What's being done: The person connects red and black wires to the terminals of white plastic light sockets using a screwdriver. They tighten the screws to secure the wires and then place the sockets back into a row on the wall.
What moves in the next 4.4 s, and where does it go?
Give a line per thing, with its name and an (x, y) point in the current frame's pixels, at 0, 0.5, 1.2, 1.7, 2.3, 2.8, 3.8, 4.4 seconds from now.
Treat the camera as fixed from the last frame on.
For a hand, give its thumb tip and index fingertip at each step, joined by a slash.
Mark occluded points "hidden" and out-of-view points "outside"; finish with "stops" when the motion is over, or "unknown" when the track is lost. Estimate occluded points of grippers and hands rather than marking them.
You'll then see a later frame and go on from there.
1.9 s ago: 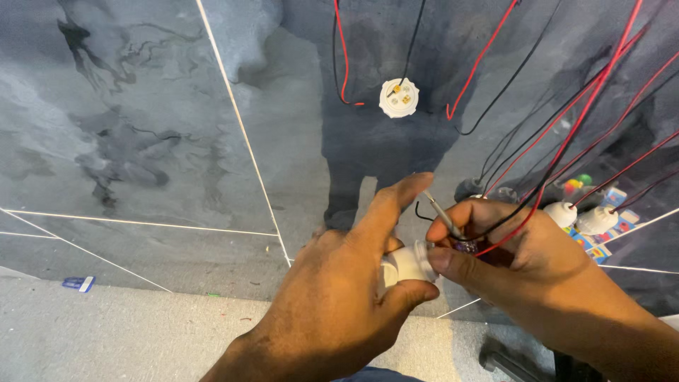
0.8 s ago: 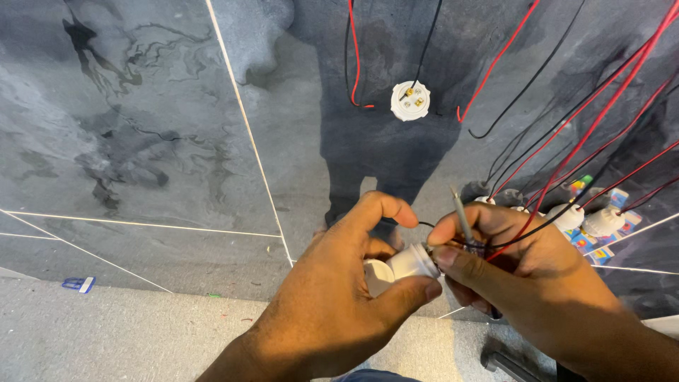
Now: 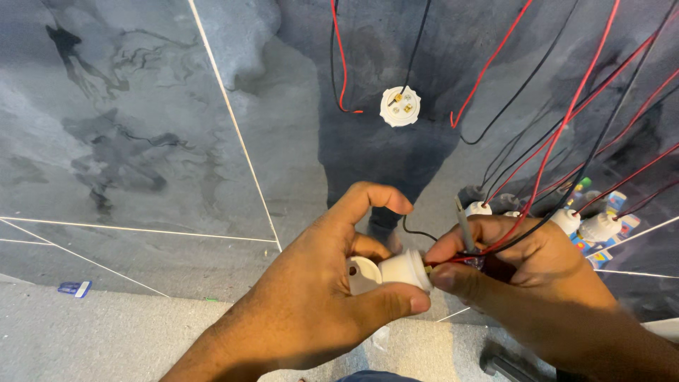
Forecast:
white light socket body: (404, 271) (409, 283) (385, 235) (396, 223) (383, 223) (395, 236) (385, 228) (366, 212)
white socket cap: (363, 274) (369, 288) (356, 261) (362, 252) (340, 251) (355, 259) (348, 246) (369, 248)
tester screwdriver: (470, 250) (474, 260) (473, 236) (527, 225) (527, 235) (528, 242) (476, 254) (477, 264)
red wire: (564, 125) (562, 130) (552, 139) (575, 155) (545, 144) (561, 156) (493, 153) (543, 157)
black wire: (602, 138) (606, 139) (537, 166) (530, 202) (510, 149) (541, 151) (518, 155) (576, 161)
left hand: (422, 308)/(399, 214) (435, 313)/(402, 223) (412, 261)/(400, 224) (430, 242)/(409, 201) (410, 237)/(393, 204) (429, 264)/(413, 222) (416, 248)/(402, 212) (324, 187)/(365, 194)
right hand: (440, 277)/(436, 263) (436, 284)/(432, 276) (444, 255)/(444, 237) (507, 222)/(494, 209) (481, 231)/(483, 223) (479, 254)/(484, 218) (430, 249)/(435, 253) (429, 265)/(431, 269)

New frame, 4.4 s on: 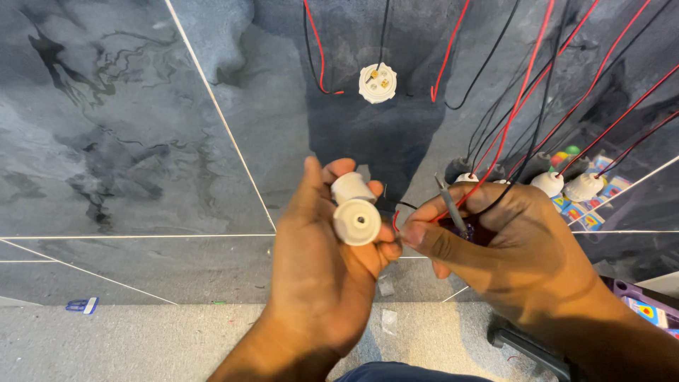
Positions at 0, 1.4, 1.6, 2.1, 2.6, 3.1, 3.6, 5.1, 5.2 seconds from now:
white light socket body: (351, 189) (350, 210) (347, 212) (360, 226) (365, 227) (378, 228) (373, 227) (352, 219) (352, 218)
white socket cap: (358, 222) (389, 206) (385, 209) (395, 216) (402, 218) (415, 217) (413, 217) (382, 205) (383, 204)
tester screwdriver: (462, 228) (513, 202) (502, 207) (491, 211) (482, 214) (492, 209) (503, 203) (486, 218) (495, 230)
red wire: (511, 119) (568, 110) (539, 107) (528, 113) (508, 117) (513, 111) (543, 108) (481, 104) (483, 103)
black wire: (541, 119) (591, 111) (572, 107) (571, 113) (554, 117) (574, 112) (591, 110) (572, 111) (570, 110)
left hand: (309, 168)/(349, 172) (425, 225)/(402, 187) (412, 230)/(395, 190) (420, 235)/(403, 197) (426, 238)/(408, 201) (440, 239)/(419, 203) (444, 239)/(419, 204) (405, 226)/(388, 196) (407, 226)/(390, 194)
right hand: (417, 234)/(420, 239) (461, 199)/(457, 198) (454, 202)/(448, 208) (452, 207)/(435, 217) (448, 212)/(439, 225) (463, 196)/(444, 215) (465, 193)/(450, 198) (466, 213)/(450, 201) (479, 213)/(454, 205)

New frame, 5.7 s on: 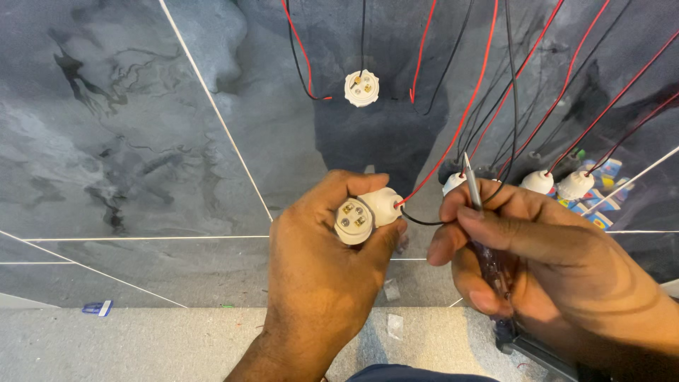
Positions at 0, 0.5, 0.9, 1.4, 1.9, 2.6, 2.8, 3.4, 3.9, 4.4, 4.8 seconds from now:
white light socket body: (353, 221) (359, 229) (367, 233) (373, 232) (387, 238) (392, 235) (391, 236) (380, 231) (373, 228) (361, 225) (339, 219)
white socket cap: (383, 206) (387, 213) (394, 217) (400, 219) (420, 221) (448, 200) (442, 203) (438, 209) (428, 206) (434, 198) (447, 192)
tester screwdriver: (486, 246) (483, 258) (489, 256) (453, 236) (490, 235) (495, 245) (496, 243) (493, 243) (488, 249) (493, 239) (491, 230)
red wire: (471, 109) (479, 116) (477, 119) (497, 116) (495, 117) (500, 115) (500, 114) (493, 110) (486, 110) (529, 105) (517, 103)
black wire: (516, 117) (507, 121) (507, 122) (522, 118) (509, 117) (503, 90) (503, 90) (503, 113) (499, 113) (535, 69) (513, 102)
left hand: (403, 227)/(391, 193) (400, 230)/(388, 195) (400, 234)/(396, 191) (413, 235)/(408, 205) (447, 246)/(419, 181) (444, 224)/(438, 198) (451, 218)/(443, 198) (436, 216)/(448, 220) (414, 207)/(433, 216) (409, 206)/(423, 209) (381, 192)/(393, 193)
right hand: (475, 212)/(445, 220) (463, 208)/(446, 225) (462, 204)/(444, 218) (436, 239)/(430, 205) (444, 217)/(439, 233) (477, 188)/(448, 219) (475, 190)/(454, 212) (467, 193)/(442, 203) (456, 199)/(435, 206) (460, 199)/(444, 194) (482, 175)/(441, 190)

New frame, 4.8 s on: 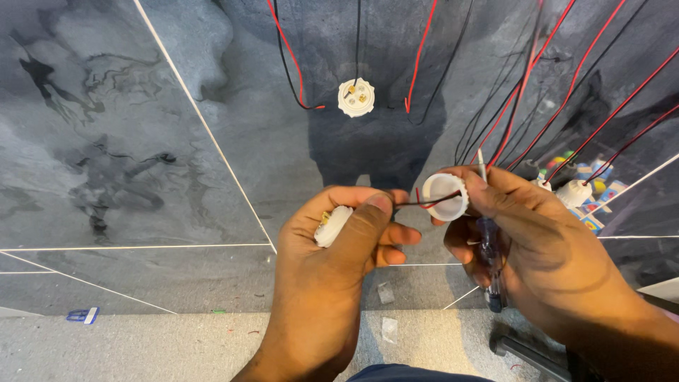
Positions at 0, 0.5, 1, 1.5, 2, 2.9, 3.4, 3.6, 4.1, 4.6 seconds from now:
white light socket body: (333, 226) (360, 239) (342, 222) (340, 224) (351, 217) (398, 211) (385, 180) (404, 181) (422, 189) (428, 187)
white socket cap: (445, 196) (432, 212) (441, 218) (462, 261) (483, 241) (533, 215) (544, 202) (547, 187) (576, 178) (567, 180)
tester screwdriver: (489, 236) (479, 254) (478, 255) (523, 236) (543, 247) (583, 222) (535, 254) (597, 201) (676, 190) (648, 195)
red wire: (517, 106) (509, 115) (546, 115) (583, 132) (632, 133) (637, 98) (658, 103) (677, 103) outside outside
black wire: (513, 106) (504, 113) (552, 117) (573, 132) (623, 129) (631, 96) (651, 99) (666, 132) outside outside
left hand: (377, 199)/(389, 199) (424, 231)/(413, 216) (389, 219)/(388, 211) (391, 224)/(387, 222) (405, 219)/(402, 219) (452, 203)/(454, 206) (417, 193)/(388, 154) (435, 205)/(405, 166) (467, 208)/(432, 168) (463, 207)/(433, 154)
right hand: (480, 180)/(438, 194) (462, 200)/(435, 204) (467, 202)/(437, 211) (449, 227)/(461, 230) (454, 254)/(450, 248) (489, 217)/(483, 226) (494, 195)/(485, 195) (491, 183)/(482, 177) (509, 167)/(509, 167) (501, 174)/(505, 172)

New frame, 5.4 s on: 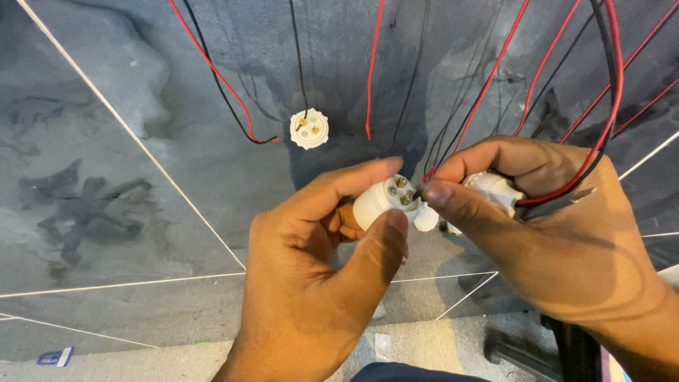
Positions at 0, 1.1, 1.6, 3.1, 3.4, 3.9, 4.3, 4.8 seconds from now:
white socket cap: (492, 193) (513, 204) (505, 212) (495, 213) (499, 210) (499, 215) (496, 220) (496, 224)
tester screwdriver: (546, 208) (547, 237) (535, 250) (535, 240) (548, 234) (553, 233) (546, 241) (543, 248)
red wire: (615, 111) (666, 140) (645, 141) (630, 136) (638, 133) (634, 131) (631, 134) (636, 136)
black wire: (612, 95) (658, 124) (635, 131) (623, 123) (632, 117) (627, 119) (624, 119) (629, 123)
left hand: (403, 225)/(399, 168) (421, 228)/(400, 193) (418, 235)/(394, 199) (410, 237)/(395, 205) (412, 237)/(397, 205) (406, 237)/(391, 206) stops
right hand: (437, 195)/(442, 190) (444, 194)/(463, 189) (441, 194)/(465, 193) (442, 211)/(449, 197) (447, 207)/(452, 197) (444, 211)/(449, 205) (446, 215)/(448, 209) (444, 220)/(449, 216)

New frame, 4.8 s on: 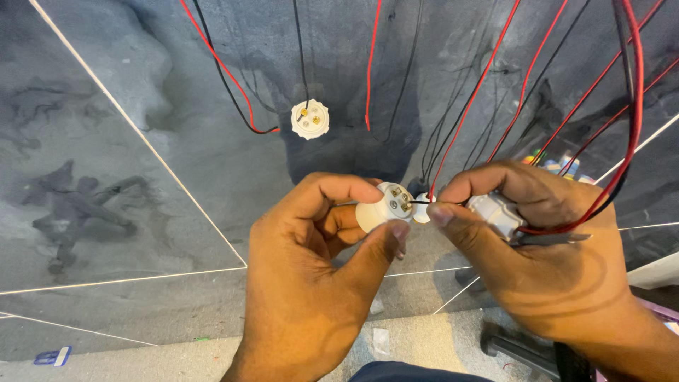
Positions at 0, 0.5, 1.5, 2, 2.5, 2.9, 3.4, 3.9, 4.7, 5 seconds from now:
white light socket body: (384, 207) (380, 212) (390, 218) (376, 238) (368, 234) (371, 215) (357, 220) (349, 231) (370, 232) (379, 227)
white socket cap: (495, 215) (485, 215) (474, 225) (469, 238) (467, 229) (467, 207) (458, 219) (450, 238) (452, 239) (455, 243)
tester screwdriver: (543, 239) (534, 232) (519, 238) (509, 253) (516, 235) (525, 213) (512, 231) (501, 254) (494, 261) (498, 251)
red wire: (638, 125) (607, 117) (583, 111) (587, 115) (581, 116) (590, 110) (578, 130) (588, 132) (612, 146) (557, 139)
black wire: (630, 111) (601, 109) (575, 107) (577, 112) (571, 115) (577, 110) (565, 130) (568, 132) (596, 146) (558, 159)
left hand: (401, 228)/(387, 197) (392, 225)/(399, 191) (394, 225)/(415, 211) (407, 241)/(406, 233) (403, 240)/(402, 235) (395, 230)/(364, 183) (380, 237)/(367, 201) (372, 249)/(363, 216) (378, 254)/(381, 241) (375, 247)/(377, 234)
right hand: (443, 213)/(449, 208) (439, 219)/(439, 210) (430, 232)/(432, 221) (418, 251)/(424, 235) (426, 229)/(426, 225) (422, 212)/(422, 209) (415, 227)/(410, 218) (403, 245)/(396, 235) (406, 250)/(406, 246) (406, 247)/(403, 225)

